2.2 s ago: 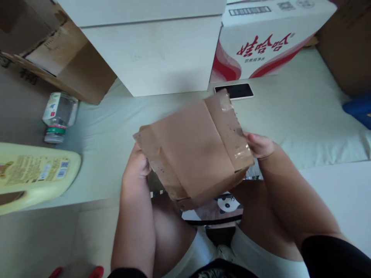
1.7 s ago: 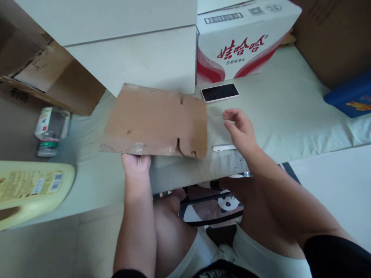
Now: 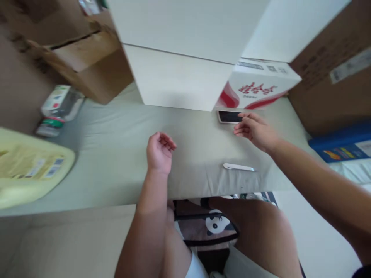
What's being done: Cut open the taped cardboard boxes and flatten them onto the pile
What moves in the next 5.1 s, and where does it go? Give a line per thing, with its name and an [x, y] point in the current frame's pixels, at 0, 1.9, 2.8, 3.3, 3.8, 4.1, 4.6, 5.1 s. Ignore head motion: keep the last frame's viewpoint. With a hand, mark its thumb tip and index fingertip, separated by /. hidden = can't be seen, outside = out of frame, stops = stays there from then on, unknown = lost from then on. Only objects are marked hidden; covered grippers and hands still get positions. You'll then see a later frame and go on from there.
small brown cardboard box: [93, 66] [184, 158] [170, 142] [194, 136] [183, 128] [178, 123] [180, 126] [181, 126]
white utility knife: [239, 168] [239, 168] [239, 168] [239, 168] [239, 168] [236, 167] [263, 156] [257, 158]
left hand: [159, 131]/[164, 138] [186, 140]/[177, 124] unknown
right hand: [237, 119]/[238, 118] [229, 167]/[249, 144] [238, 169]/[221, 147] [235, 170]/[225, 157] [238, 158]/[233, 153] [229, 166]/[228, 163] [277, 161]/[283, 167] [261, 164]/[252, 160]

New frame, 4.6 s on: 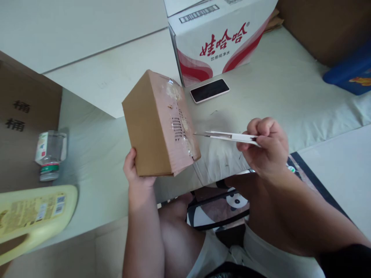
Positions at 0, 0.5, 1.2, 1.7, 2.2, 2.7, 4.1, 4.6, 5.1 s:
small brown cardboard box: [159, 125] [162, 124] [158, 132] [160, 119] [154, 116] [152, 125] [169, 161] [182, 145] hidden
white utility knife: [232, 137] [225, 142] [237, 126] [222, 125] [217, 130] stops
left hand: [132, 146]/[141, 144] [140, 143]/[146, 141] [129, 149]/[142, 145] [137, 141]/[152, 136] [132, 147]/[135, 140] unknown
right hand: [249, 137]/[261, 142] [235, 145]/[222, 145] [253, 137]/[247, 130] [223, 142]/[217, 141] [209, 144]/[206, 127] [183, 155]/[179, 135] [224, 146]/[217, 156] [246, 125]/[221, 129] unknown

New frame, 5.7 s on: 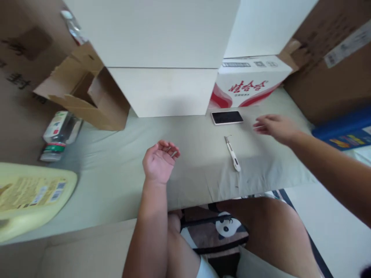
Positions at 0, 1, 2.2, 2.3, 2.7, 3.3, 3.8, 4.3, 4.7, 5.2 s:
small brown cardboard box: [90, 94] [135, 169] [203, 148] [192, 157] [200, 154] [195, 156] [197, 154] [195, 152] [196, 146] [197, 149]
white utility knife: [232, 154] [232, 154] [232, 154] [232, 154] [234, 152] [233, 169] [233, 174] [257, 180] [231, 167] [229, 167]
left hand: [160, 143]/[165, 146] [65, 172]/[84, 160] [176, 163]/[170, 162] [175, 160]/[169, 153] [188, 155]/[185, 145] [189, 153]/[188, 143] [188, 149]/[190, 142] [184, 149]/[184, 140] [184, 147]/[184, 138] [186, 145]/[187, 138]
right hand: [256, 115]/[258, 118] [183, 174]/[183, 185] [218, 186]/[209, 165] [219, 185]/[208, 174] [230, 162]/[230, 153] [245, 183]/[236, 181] [246, 189]/[240, 176] [284, 209]/[273, 194] [252, 182]/[243, 173] [239, 194]/[247, 188]

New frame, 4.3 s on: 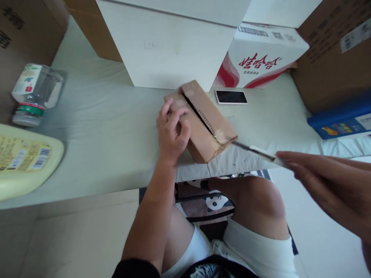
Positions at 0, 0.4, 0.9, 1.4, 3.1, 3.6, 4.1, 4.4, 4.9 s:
small brown cardboard box: [200, 124] [201, 118] [202, 121] [190, 114] [212, 145] [219, 153] [198, 120] [205, 117] [202, 118]
white utility knife: [261, 154] [238, 140] [234, 141] [278, 137] [263, 130] stops
left hand: [188, 120]/[187, 113] [187, 119]/[187, 110] [190, 117]/[190, 111] [173, 116]/[172, 110] unknown
right hand: [290, 175]/[277, 164] [262, 150]/[250, 145] [245, 164]/[251, 161] [286, 152]/[275, 135] [267, 145]/[249, 146] [291, 128]/[260, 134] [235, 150]/[246, 125] [224, 144]/[235, 122] [244, 152]/[234, 143]

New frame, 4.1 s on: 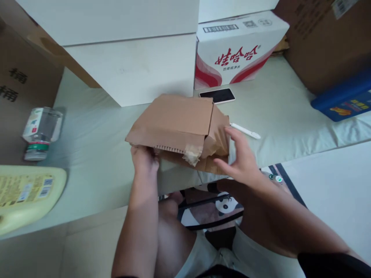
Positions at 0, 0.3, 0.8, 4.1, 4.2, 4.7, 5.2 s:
small brown cardboard box: [75, 66] [75, 66] [75, 66] [175, 117] [185, 121] [182, 133] [184, 126]
white utility knife: [245, 130] [245, 130] [245, 130] [245, 130] [245, 130] [245, 130] [232, 137]
left hand: [144, 130]/[147, 135] [153, 130]/[152, 130] unknown
right hand: [217, 156]/[224, 128] [211, 149]/[217, 124] [226, 156]/[216, 148] [216, 168]/[207, 137] [221, 153]/[210, 139] [228, 139]/[224, 129] [236, 143]/[231, 127]

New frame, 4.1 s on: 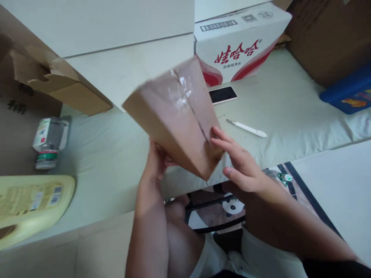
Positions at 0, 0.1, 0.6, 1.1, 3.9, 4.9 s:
small brown cardboard box: [177, 120] [186, 123] [180, 137] [181, 132] [196, 125] [212, 147]
white utility knife: [248, 129] [248, 129] [248, 129] [237, 138] [249, 141] [249, 141]
left hand: [150, 132]/[172, 135] [162, 136]/[183, 148] [167, 139]/[175, 133] [175, 139]/[180, 127] [144, 140]/[156, 142] unknown
right hand: [222, 172]/[211, 140] [226, 156]/[214, 142] [233, 139]/[228, 129] [241, 144]/[235, 127] [209, 148]/[217, 132] [253, 136]/[228, 141]

